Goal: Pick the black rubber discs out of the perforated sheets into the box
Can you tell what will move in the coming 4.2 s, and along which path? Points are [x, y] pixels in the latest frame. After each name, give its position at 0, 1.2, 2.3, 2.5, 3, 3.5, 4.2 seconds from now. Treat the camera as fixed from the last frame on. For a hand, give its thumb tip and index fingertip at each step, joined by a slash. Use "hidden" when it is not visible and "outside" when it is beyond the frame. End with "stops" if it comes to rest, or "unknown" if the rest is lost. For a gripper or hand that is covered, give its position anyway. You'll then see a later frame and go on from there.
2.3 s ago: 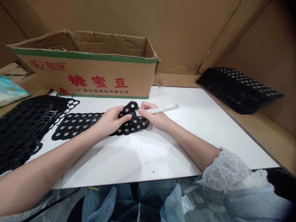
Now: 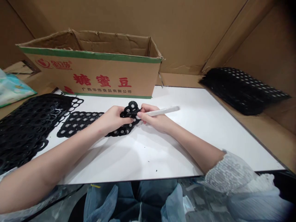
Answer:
white pen-shaped cutting tool: [160, 112] [163, 111] [164, 112] [163, 111] [159, 120] [168, 108] [168, 110]
left hand: [134, 120]/[133, 121] [136, 123]/[132, 122] [136, 112]/[129, 119] [134, 113]/[133, 120] [135, 111]/[128, 119] [136, 114]/[134, 114] [136, 114]/[136, 115]
right hand: [140, 113]/[145, 117] [142, 110]/[149, 115] [142, 106]/[146, 114] [141, 107]/[142, 116] [141, 105]/[145, 112] [144, 105]/[149, 114] [145, 104]/[140, 111]

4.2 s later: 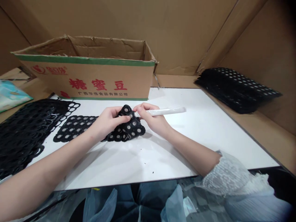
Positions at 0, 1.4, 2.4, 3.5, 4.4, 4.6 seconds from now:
white pen-shaped cutting tool: [162, 112] [160, 111] [156, 118] [159, 113] [168, 110] [160, 107]
left hand: [131, 116]/[132, 117] [131, 121]/[130, 119] [134, 121]/[133, 120] [133, 117]/[129, 119] [136, 122]/[129, 115] [135, 122]/[127, 115]
right hand: [140, 107]/[136, 113] [138, 109]/[143, 117] [135, 113]/[138, 120] [137, 109]/[141, 116] [164, 99]/[162, 99] [162, 99]/[155, 94]

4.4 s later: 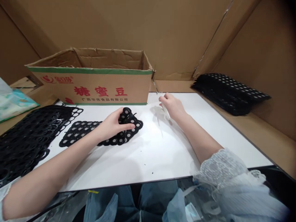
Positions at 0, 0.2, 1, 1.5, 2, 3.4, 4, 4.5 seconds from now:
white pen-shaped cutting tool: [166, 113] [159, 111] stops
black rubber discs: hidden hidden hidden hidden [125, 110] [117, 110] [129, 121] [73, 66]
left hand: [136, 125]/[129, 119] [135, 125]/[128, 119] [134, 121]/[132, 124] [131, 116]/[132, 116] [121, 110]/[124, 109] [117, 109]/[120, 110] [133, 124]/[134, 123] [72, 48]/[81, 42]
right hand: [162, 104]/[160, 104] [160, 104]/[153, 99] [138, 120]/[138, 120] [136, 120]/[138, 123] [138, 120]/[140, 124] [138, 120]/[135, 123] [133, 122]/[134, 119] [137, 123]/[138, 124]

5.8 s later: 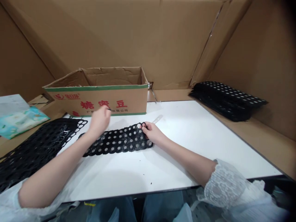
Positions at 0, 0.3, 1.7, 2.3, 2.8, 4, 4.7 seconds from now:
black perforated rubber sheet: [116, 140] [110, 142] [113, 139] [110, 138] [113, 140] [122, 140] [119, 140]
black rubber discs: [109, 109] hidden [115, 115] hidden hidden hidden hidden
left hand: [112, 114]/[114, 116] [133, 129]/[131, 133] [121, 117]/[120, 120] [136, 135]/[133, 137] unknown
right hand: [141, 128]/[140, 130] [137, 127]/[139, 128] [139, 128]/[137, 128] [138, 134]/[137, 126] [145, 136]/[140, 130] [141, 130]/[141, 132] [141, 132]/[141, 128]

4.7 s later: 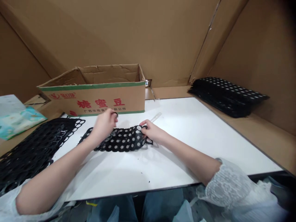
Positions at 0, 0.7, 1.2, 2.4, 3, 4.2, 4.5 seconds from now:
black perforated rubber sheet: [117, 139] [115, 138] [114, 139] [118, 139] [119, 139] [121, 144] [120, 144]
left hand: [122, 119]/[122, 122] [127, 126]/[128, 129] [134, 135]/[135, 138] [116, 122]/[119, 119] [107, 82]/[105, 80] [133, 133]/[128, 140] [136, 131]/[133, 140]
right hand: [140, 131]/[139, 127] [139, 132]/[137, 125] [134, 136]/[133, 131] [141, 137]/[137, 131] [139, 130]/[141, 130] [134, 130]/[137, 136] [135, 129]/[136, 136]

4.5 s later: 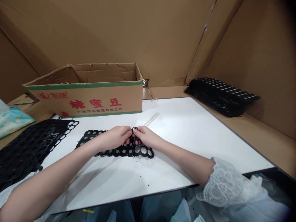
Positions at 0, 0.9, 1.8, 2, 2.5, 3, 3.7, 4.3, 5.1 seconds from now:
black perforated rubber sheet: [117, 146] [110, 143] [116, 142] [112, 142] [114, 143] [120, 146] [124, 149] stops
black rubber discs: hidden hidden [109, 117] [106, 111] [97, 94] [89, 78] hidden hidden hidden
left hand: [134, 132]/[130, 141] [132, 135]/[132, 140] [115, 120]/[116, 122] [127, 134]/[128, 137] [125, 141]/[124, 142] [91, 67]/[90, 66] [133, 133]/[129, 139] [135, 142]/[129, 149] [90, 67]/[88, 64]
right hand: [132, 130]/[133, 137] [132, 131]/[135, 126] [134, 140]/[138, 129] [132, 138]/[138, 128] [136, 143]/[138, 130] [137, 137]/[139, 136] [136, 137]/[135, 140] [134, 142]/[138, 144] [137, 152]/[137, 149]

